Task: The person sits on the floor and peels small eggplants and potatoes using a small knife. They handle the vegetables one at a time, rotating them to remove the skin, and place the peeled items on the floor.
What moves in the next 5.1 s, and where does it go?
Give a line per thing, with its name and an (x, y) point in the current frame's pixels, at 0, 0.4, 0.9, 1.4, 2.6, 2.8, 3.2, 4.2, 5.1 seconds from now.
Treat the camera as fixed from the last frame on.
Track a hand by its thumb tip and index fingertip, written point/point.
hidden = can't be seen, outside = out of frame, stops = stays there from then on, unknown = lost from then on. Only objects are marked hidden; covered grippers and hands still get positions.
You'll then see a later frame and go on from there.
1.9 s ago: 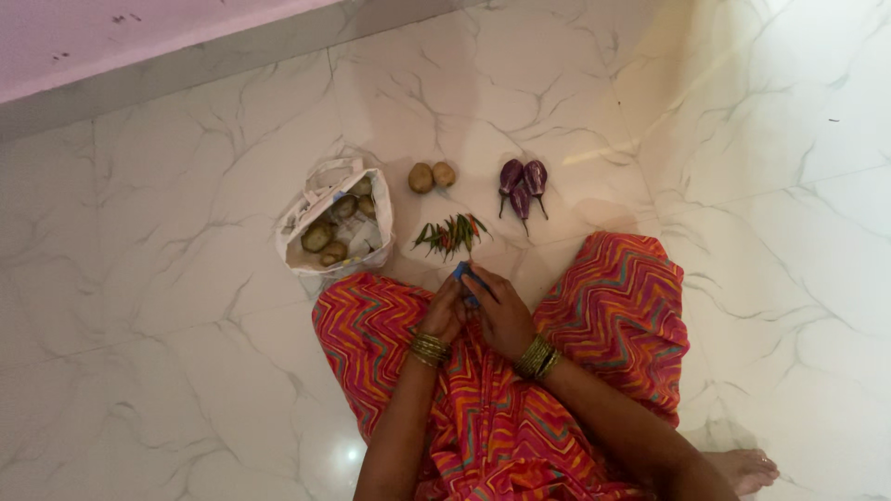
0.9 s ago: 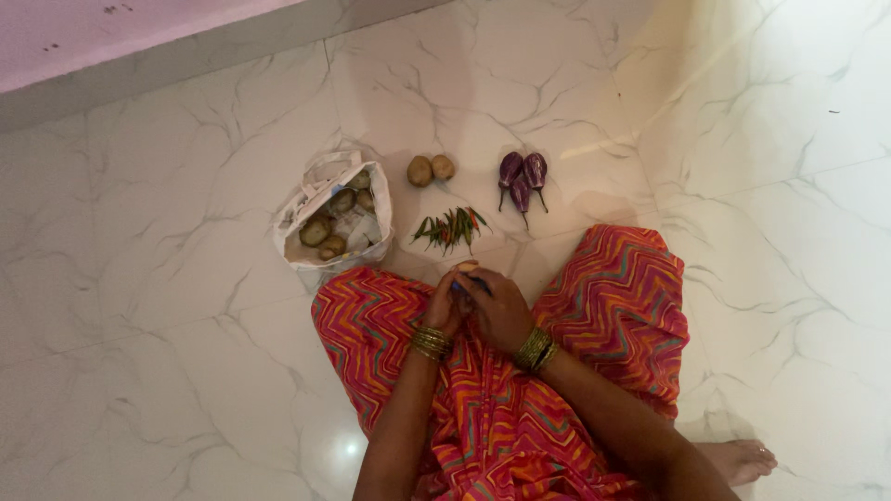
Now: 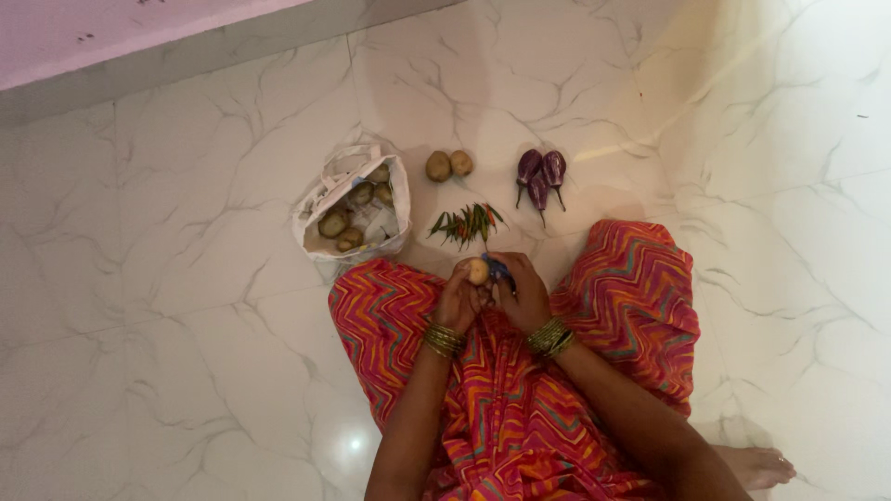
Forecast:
small potato: (477, 271) (485, 275) (478, 282) (471, 263) (464, 269) (463, 271) (461, 278) (477, 280) (466, 264)
small blue peeling knife: (500, 273) (509, 268) (487, 280) (480, 274) (469, 285) (471, 279) (477, 275) (490, 278) (470, 275)
left hand: (463, 265)/(479, 261) (470, 269)/(485, 260) (465, 266)/(483, 262) (460, 266)/(470, 258) (446, 263)/(468, 264) (454, 261)/(473, 274) (450, 263)/(470, 276) (463, 264)/(480, 292) (448, 259)/(476, 265)
right hand: (500, 278)/(490, 255) (505, 270)/(497, 254) (496, 289)/(487, 272) (490, 297)/(478, 269) (479, 309)/(460, 278) (483, 304)/(468, 271) (488, 296)/(472, 265) (497, 289)/(482, 259) (483, 298)/(465, 271)

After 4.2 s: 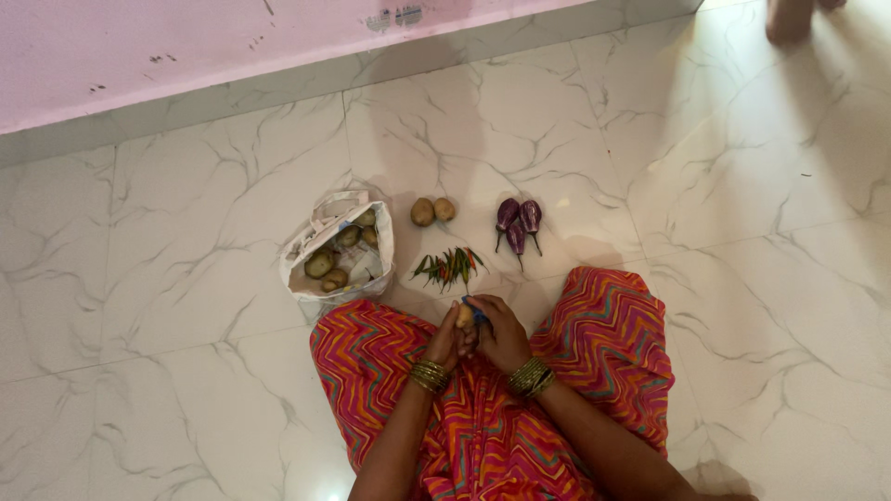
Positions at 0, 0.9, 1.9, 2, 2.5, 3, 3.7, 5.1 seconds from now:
small potato: (465, 316) (454, 301) (450, 306) (451, 305) (449, 301) (454, 307) (458, 311) hidden
small blue peeling knife: (477, 315) (459, 311) (468, 307) (463, 310) (465, 307) (470, 311) (473, 310) (456, 316)
left hand: (452, 300)/(468, 328) (437, 296)/(464, 301) (430, 293)/(461, 299) (435, 292)/(462, 308) (434, 292)/(459, 299) (440, 293)/(459, 312) (448, 297)/(461, 306) (439, 297)/(457, 304)
right hand: (484, 325)/(470, 296) (471, 334)/(454, 307) (471, 333)/(456, 303) (468, 336)/(453, 308) (472, 334)/(454, 303) (476, 322)/(462, 291) (480, 318)/(464, 295) (469, 335)/(455, 307)

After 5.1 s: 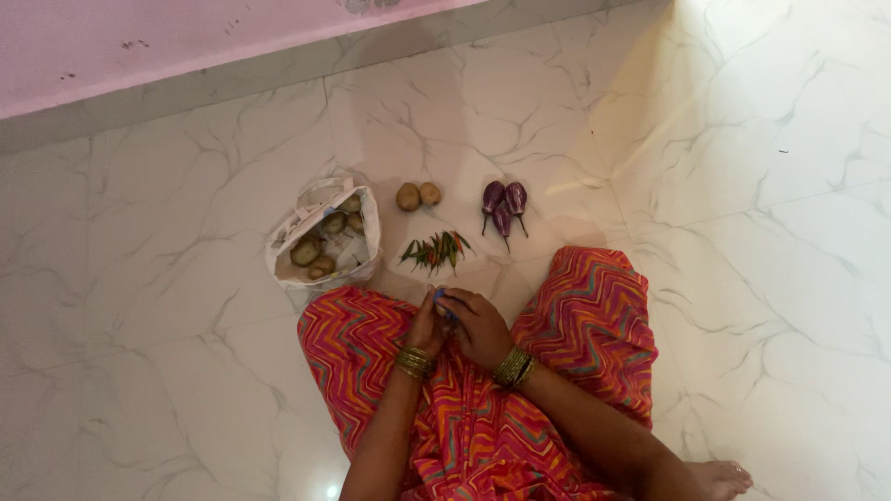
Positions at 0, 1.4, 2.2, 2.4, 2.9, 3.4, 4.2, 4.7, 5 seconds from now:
small blue peeling knife: (444, 303) (469, 298) (476, 296) (471, 299) (474, 298) (464, 299) (461, 305) (468, 304) (458, 307)
left hand: (428, 287)/(446, 293) (449, 300)/(452, 285) (459, 311)/(462, 289) (457, 308)/(460, 287) (457, 305)/(458, 285) (454, 303)/(452, 280) (447, 300)/(442, 279) stops
right hand: (458, 322)/(443, 295) (474, 306)/(462, 284) (479, 301)/(469, 282) (473, 304)/(464, 283) (476, 301)/(463, 279) (470, 305)/(458, 281) (467, 310)/(455, 286) (470, 307)/(458, 281) (466, 313)/(453, 288)

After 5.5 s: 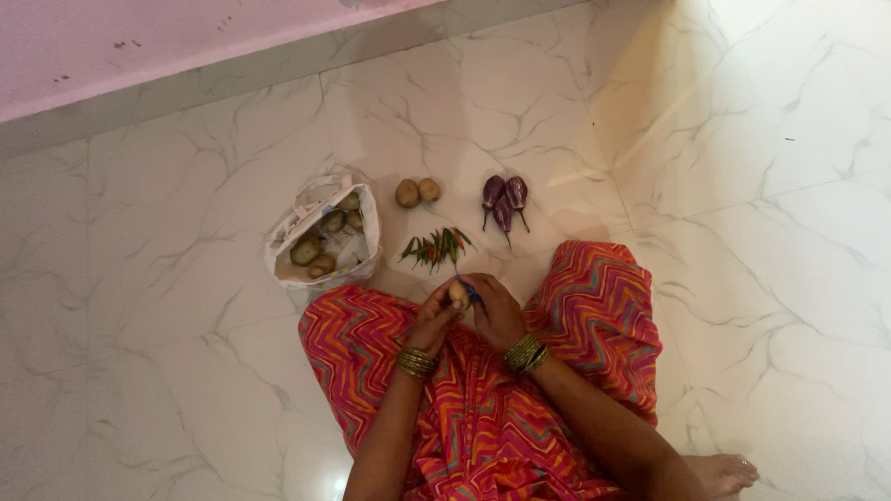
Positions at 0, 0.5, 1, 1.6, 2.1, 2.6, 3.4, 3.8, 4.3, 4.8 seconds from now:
small potato: (458, 294) (442, 281) (450, 283) (451, 283) (454, 294) (449, 285) (453, 284) (449, 286) (466, 297) (454, 293)
small blue peeling knife: (472, 294) (455, 300) (455, 298) (445, 302) (465, 288) (444, 298) (452, 294) (466, 289) (473, 283) (458, 290)
left hand: (457, 301)/(458, 278) (442, 291)/(444, 275) (453, 295)/(453, 275) (456, 305)/(454, 277) (451, 299)/(454, 278) (446, 297)/(446, 273) (451, 297)/(453, 274) (439, 290)/(446, 271) (463, 304)/(467, 281) (455, 299)/(451, 284)
right hand: (477, 299)/(466, 274) (467, 311)/(450, 287) (465, 310)/(453, 284) (466, 314)/(447, 289) (477, 301)/(463, 272) (466, 314)/(448, 290) (473, 308)/(454, 281) (476, 298)/(461, 272) (482, 292)/(470, 267) (471, 304)/(457, 278)

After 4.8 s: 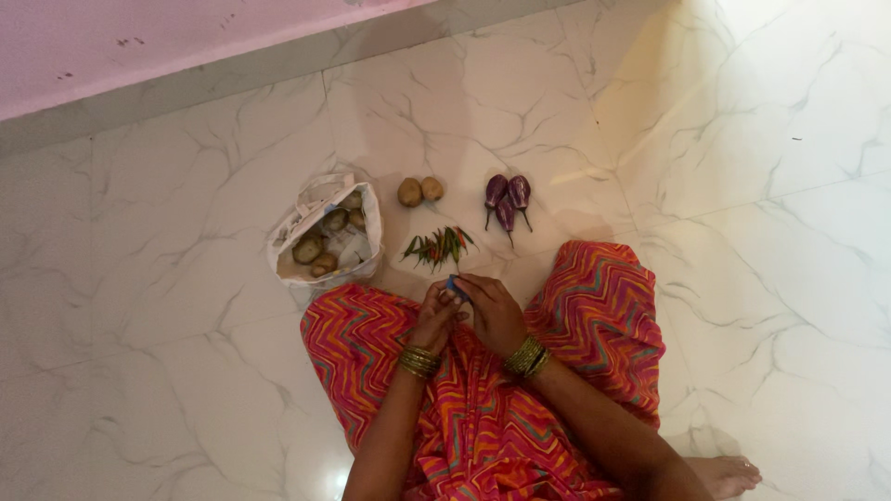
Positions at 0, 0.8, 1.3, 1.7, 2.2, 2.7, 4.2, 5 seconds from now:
left hand: (456, 299)/(453, 283) (466, 308)/(453, 278) (461, 303)/(452, 273) (462, 303)/(458, 283) (465, 306)/(460, 286) (465, 309)/(455, 276) (439, 290)/(450, 281) (438, 288)/(458, 279)

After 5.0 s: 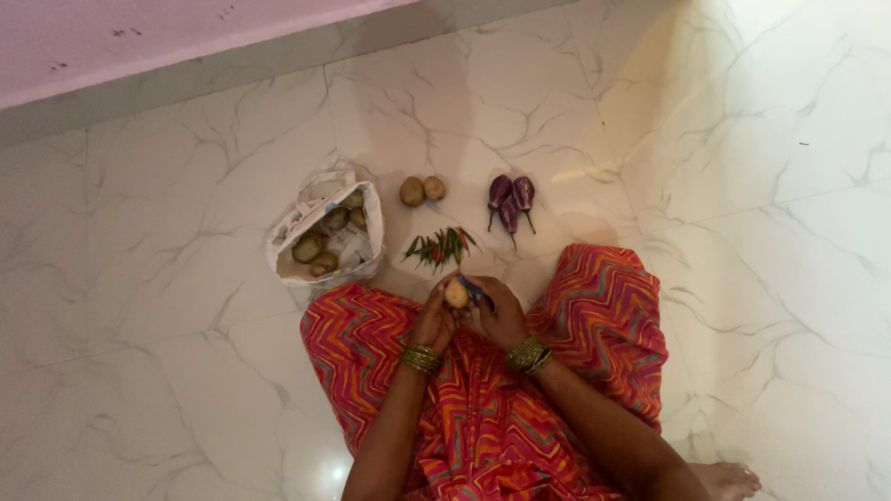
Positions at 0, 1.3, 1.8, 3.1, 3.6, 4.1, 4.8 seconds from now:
small blue peeling knife: (475, 291) (456, 292) (456, 292) (459, 287) (454, 287) (486, 281) (472, 286)
left hand: (437, 285)/(457, 275) (442, 283)/(465, 275) (443, 289)/(464, 279) (448, 284)/(462, 270) (442, 281)/(456, 265) (476, 304)/(474, 285) (456, 288)/(474, 280)
right hand: (479, 297)/(466, 273) (471, 303)/(464, 283) (468, 315)/(454, 290) (478, 302)/(461, 277) (472, 307)/(454, 281) (496, 290)/(479, 269) (487, 298)/(467, 275)

